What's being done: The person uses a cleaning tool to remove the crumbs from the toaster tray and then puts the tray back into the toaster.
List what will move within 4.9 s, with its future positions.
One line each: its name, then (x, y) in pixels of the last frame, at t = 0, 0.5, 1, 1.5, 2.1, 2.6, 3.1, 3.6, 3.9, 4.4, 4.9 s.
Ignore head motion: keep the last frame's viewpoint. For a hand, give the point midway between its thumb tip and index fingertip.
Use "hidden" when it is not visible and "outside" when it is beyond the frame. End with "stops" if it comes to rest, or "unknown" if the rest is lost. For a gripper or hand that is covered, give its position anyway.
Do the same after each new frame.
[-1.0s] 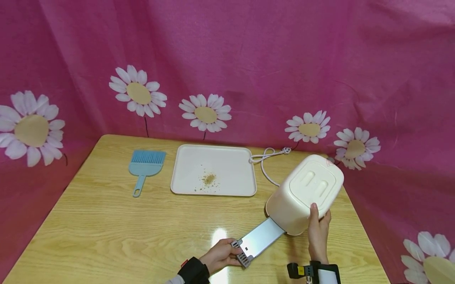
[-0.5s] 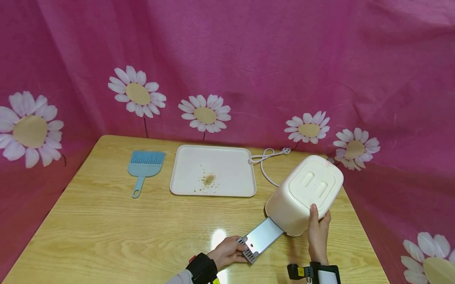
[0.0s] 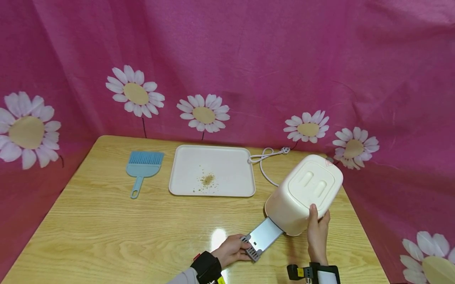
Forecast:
metal crumb tray with gray handle: (264, 237) (265, 237) (268, 236) (270, 233) (272, 230) (273, 230) stops
left hand: (253, 238) (258, 237) (262, 236) (265, 232) (267, 228) (269, 224) stops

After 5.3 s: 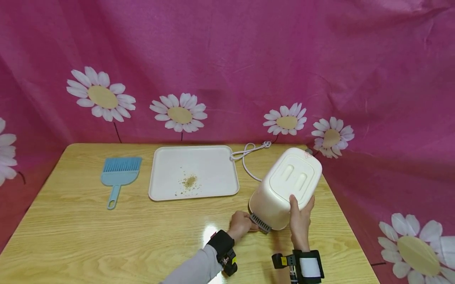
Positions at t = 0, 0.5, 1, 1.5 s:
left hand: (258, 220) (256, 211) (257, 208) (259, 208)

